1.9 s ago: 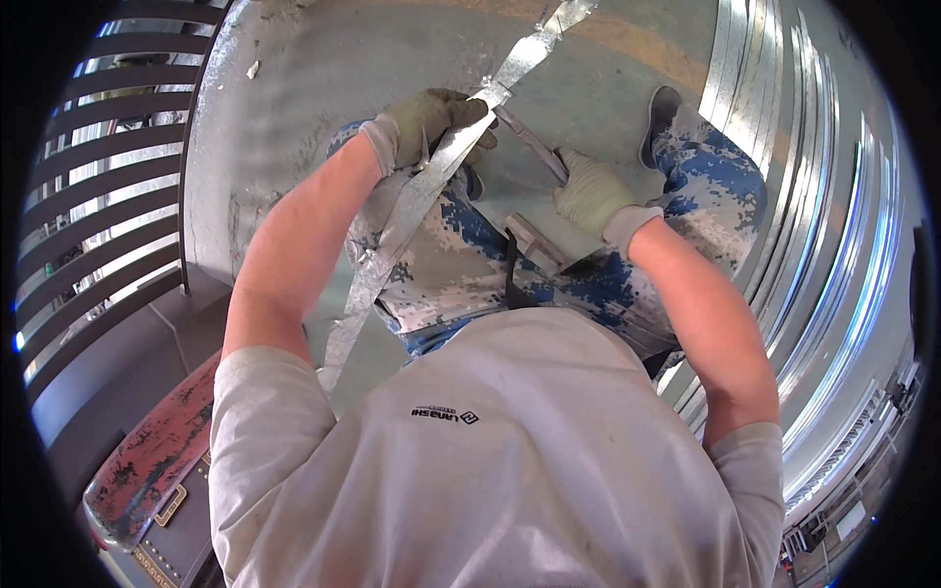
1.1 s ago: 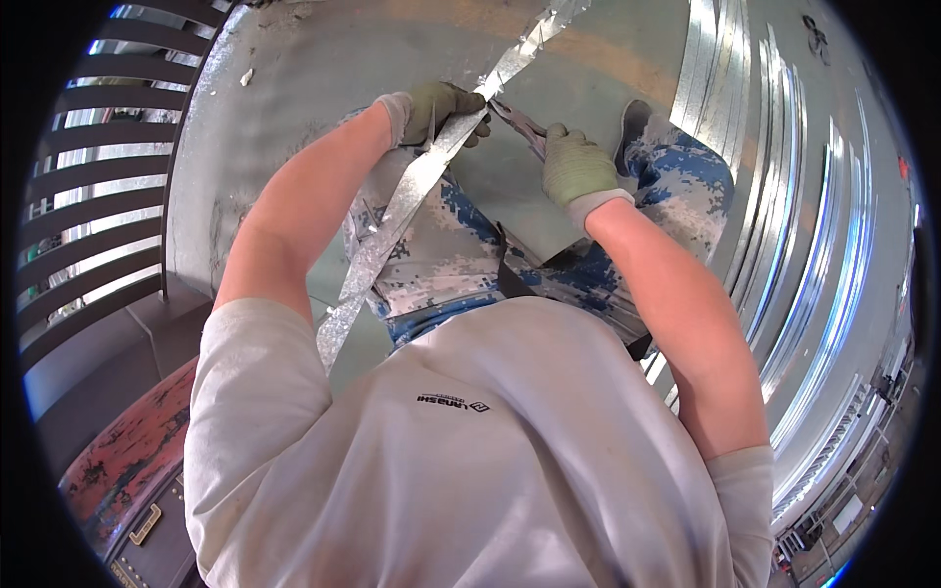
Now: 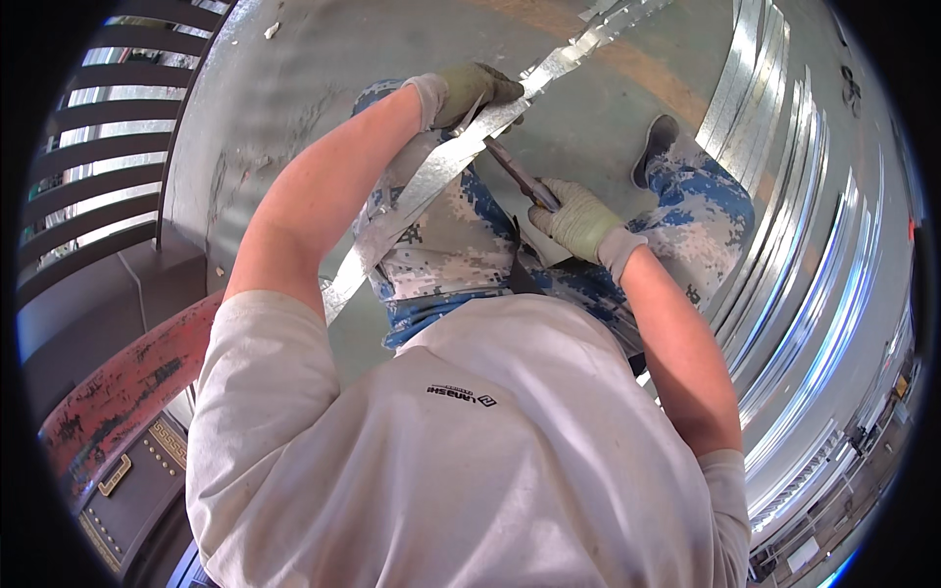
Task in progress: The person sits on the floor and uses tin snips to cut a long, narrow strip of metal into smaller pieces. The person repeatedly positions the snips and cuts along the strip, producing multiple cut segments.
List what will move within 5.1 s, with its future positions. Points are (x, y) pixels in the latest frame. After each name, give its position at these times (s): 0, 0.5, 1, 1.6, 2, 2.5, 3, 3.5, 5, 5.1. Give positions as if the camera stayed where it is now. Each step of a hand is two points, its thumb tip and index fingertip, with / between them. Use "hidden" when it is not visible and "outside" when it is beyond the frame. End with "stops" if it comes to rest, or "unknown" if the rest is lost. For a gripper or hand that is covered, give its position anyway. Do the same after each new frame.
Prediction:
long shiny metal strip with tabs: (473, 141) (470, 122) (464, 126) (467, 131) (469, 131) (472, 126) (474, 124) (475, 129) (468, 131) (465, 134)
plier-like snips with yellow handle: (529, 184) (542, 147) (552, 143) (555, 145) (555, 145) (556, 135) (565, 130) (562, 138) (565, 123) (569, 123)
left hand: (521, 90)/(520, 100) (486, 53)/(489, 79) (502, 113)/(498, 114) (503, 113)/(499, 115) (503, 106)/(499, 117) (507, 96)/(504, 116) (508, 93)/(506, 109) (513, 101)/(508, 119) (490, 129)/(497, 119) (486, 134)/(494, 122)
right hand: (534, 213)/(533, 204) (540, 182)/(538, 167) (543, 176)/(535, 154) (553, 186)/(545, 152) (552, 187)/(543, 170) (572, 174)/(581, 147) (572, 180)/(577, 142) (583, 191)/(582, 130) (587, 143)/(605, 102) (590, 141)/(609, 99)

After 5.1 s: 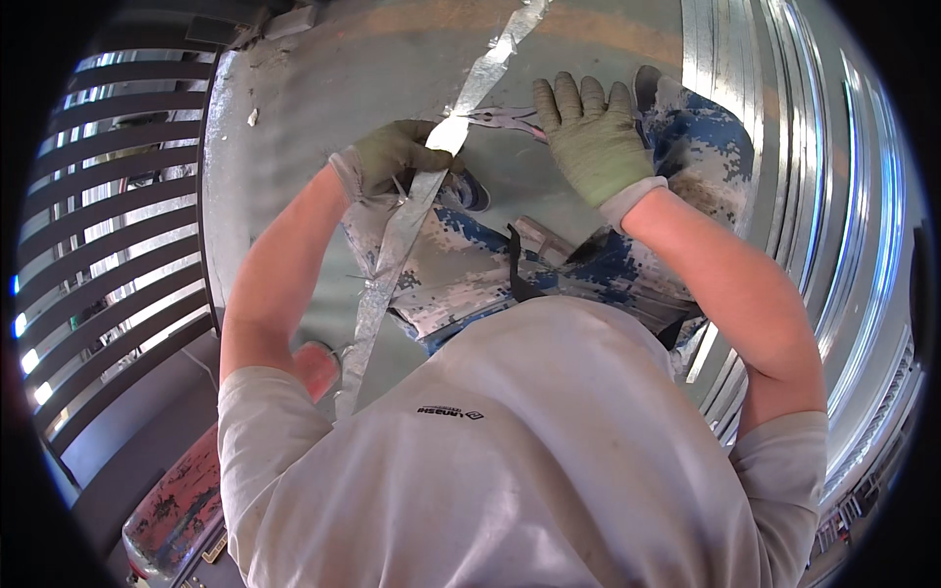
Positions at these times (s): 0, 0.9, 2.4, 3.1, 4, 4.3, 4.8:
long shiny metal strip with tabs: (434, 168) (432, 171) (439, 166) (439, 158) (440, 166) (452, 123) (473, 107)
plier-like snips with yellow handle: (520, 121) (529, 170) (513, 150) (524, 144) (508, 200) (497, 174) (522, 152)
left hand: (450, 162)/(458, 145) (456, 149)/(466, 130) (458, 122)/(465, 135) (460, 113)/(468, 124) (418, 184)/(419, 157) (434, 140)/(433, 133) (459, 107)/(460, 106)
right hand: (549, 130)/(548, 81) (546, 206)/(535, 192) (543, 172)/(551, 154) (559, 172)/(557, 145) (514, 231)/(516, 226) (501, 210)/(498, 196) (516, 179)/(520, 170)

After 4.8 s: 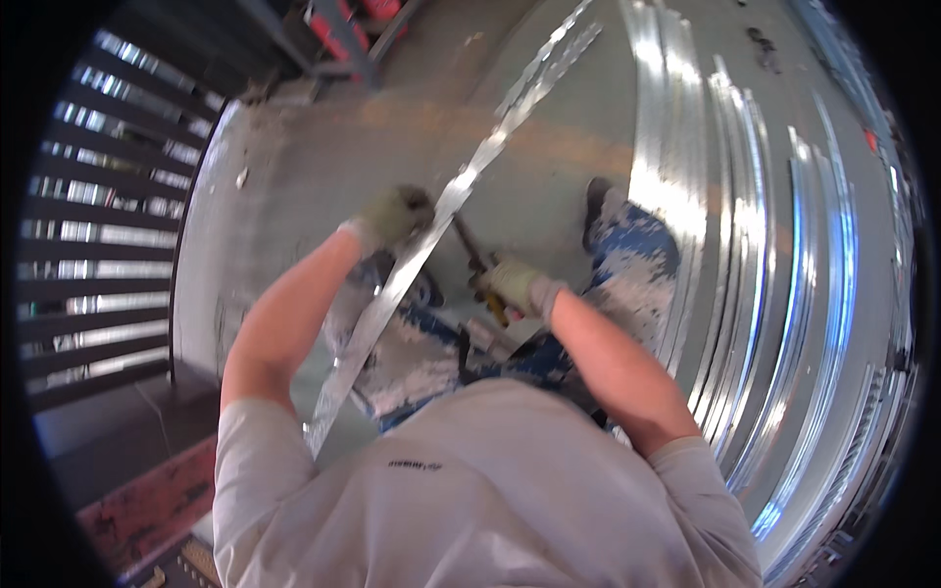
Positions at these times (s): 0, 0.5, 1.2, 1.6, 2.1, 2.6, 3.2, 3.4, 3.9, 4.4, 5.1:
long shiny metal strip with tabs: (441, 218) (418, 261) (419, 266) (418, 268) (419, 263) (424, 253) (412, 256) (416, 252) (411, 265) stops
plier-like snips with yellow handle: (478, 260) (482, 269) (487, 265) (488, 261) (488, 256) (490, 244) (476, 241) (481, 243) (505, 252) (483, 282) (483, 279)
left hand: (429, 216)/(430, 215) (429, 249)/(425, 240) (435, 251)/(432, 242) (437, 245)/(430, 236) (437, 236)/(432, 236) (438, 226)/(438, 220) (436, 225)/(442, 229) (435, 225)/(439, 228) (428, 249)/(428, 233) (428, 247)/(434, 227) (430, 249)/(435, 227)
right hand: (471, 284)/(475, 276) (479, 297)/(480, 286) (492, 292)/(488, 282) (487, 294)/(478, 277) (499, 288)/(498, 266) (508, 283)/(506, 239) (501, 258)/(510, 227) (501, 256)/(512, 223) (532, 271)/(531, 246) (495, 315)/(495, 304) (491, 310)/(488, 297)

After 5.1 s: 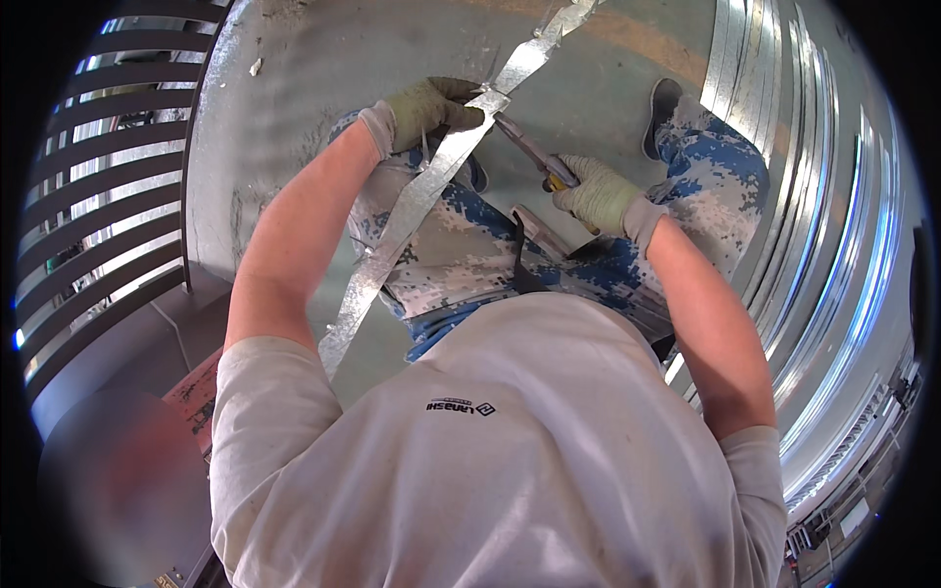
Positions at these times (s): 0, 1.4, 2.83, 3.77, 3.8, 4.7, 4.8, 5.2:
long shiny metal strip with tabs: (457, 144) (462, 141) (482, 128) (467, 115) (469, 121) (453, 121) (457, 123) (455, 138)
plier-like snips with yellow handle: (545, 162) (549, 158) (542, 138) (543, 122) (552, 120) (566, 87) (569, 94) (550, 149)
left hand: (484, 119)/(489, 97) (487, 119)/(487, 99) (494, 108)/(493, 106) (448, 92)/(472, 100) (451, 100)/(476, 104) (474, 118)/(476, 111) (476, 123)/(478, 114) (486, 134)/(487, 122)
right hand: (553, 199)/(548, 183) (555, 196)/(546, 175) (565, 169)/(571, 153) (571, 157)/(564, 135) (576, 157)/(568, 135) (591, 118)/(588, 93) (590, 124)/(588, 101) (554, 184)/(557, 176)

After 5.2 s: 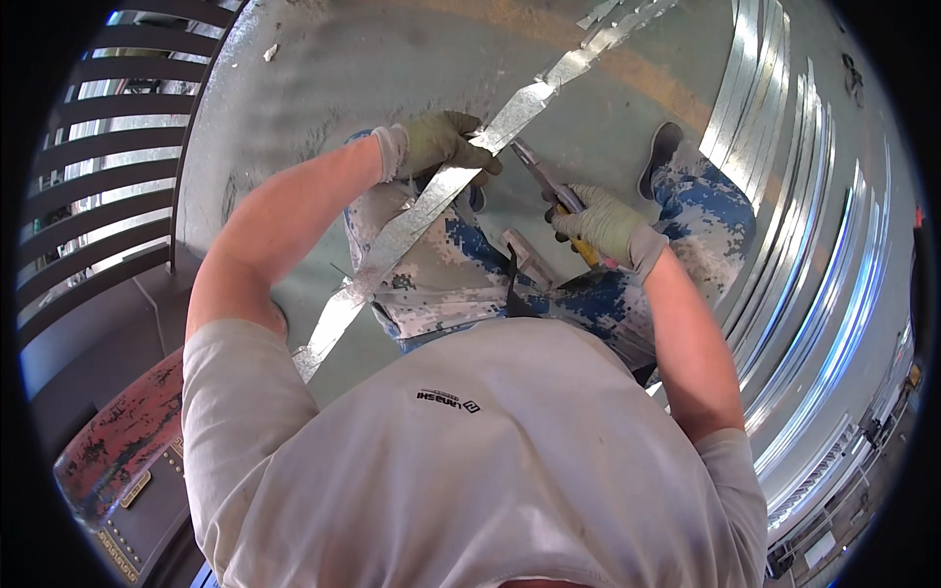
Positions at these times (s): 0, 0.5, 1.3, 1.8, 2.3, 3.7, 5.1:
plier-like snips with yellow handle: (553, 187) (548, 184) (546, 183) (557, 175) (559, 180) (578, 197) (541, 203)
left hand: (496, 167)/(496, 153) (499, 169)/(499, 156) (500, 146)/(498, 147) (504, 141)/(510, 135) (498, 155)/(507, 142) (486, 143)/(494, 128) (491, 142)/(490, 129)
right hand: (553, 222)/(555, 213) (545, 219)/(543, 206) (553, 221)/(545, 209) (564, 216)/(567, 173) (573, 225)/(562, 159) (582, 241)/(580, 216) (535, 250)/(528, 218)

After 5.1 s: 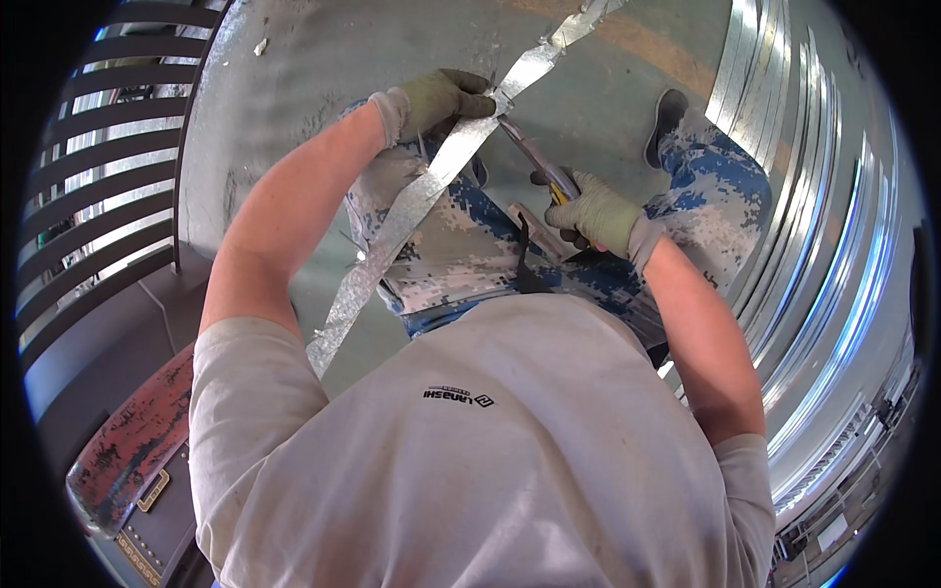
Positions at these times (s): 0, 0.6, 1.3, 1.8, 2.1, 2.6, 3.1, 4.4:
long shiny metal strip with tabs: (465, 140) (464, 136) (458, 145) (455, 144) (449, 109) (449, 96) (451, 112) (477, 91)
plier-like snips with yellow handle: (547, 169) (547, 144) (546, 148) (546, 141) (566, 94) (561, 88) (562, 98) (557, 153)
left hand: (491, 109)/(489, 97) (498, 102)/(501, 101) (427, 126)/(428, 92) (438, 125)/(441, 119) (454, 71)/(454, 65) (401, 99)/(362, 58) (363, 182)/(328, 128) (379, 237)/(353, 210)
right hand: (544, 217)/(534, 185) (578, 182)/(581, 155) (573, 190)/(573, 155) (574, 170)/(581, 148) (594, 128)/(595, 103) (585, 123)/(585, 97) (582, 132)/(584, 101) (554, 183)/(555, 178)

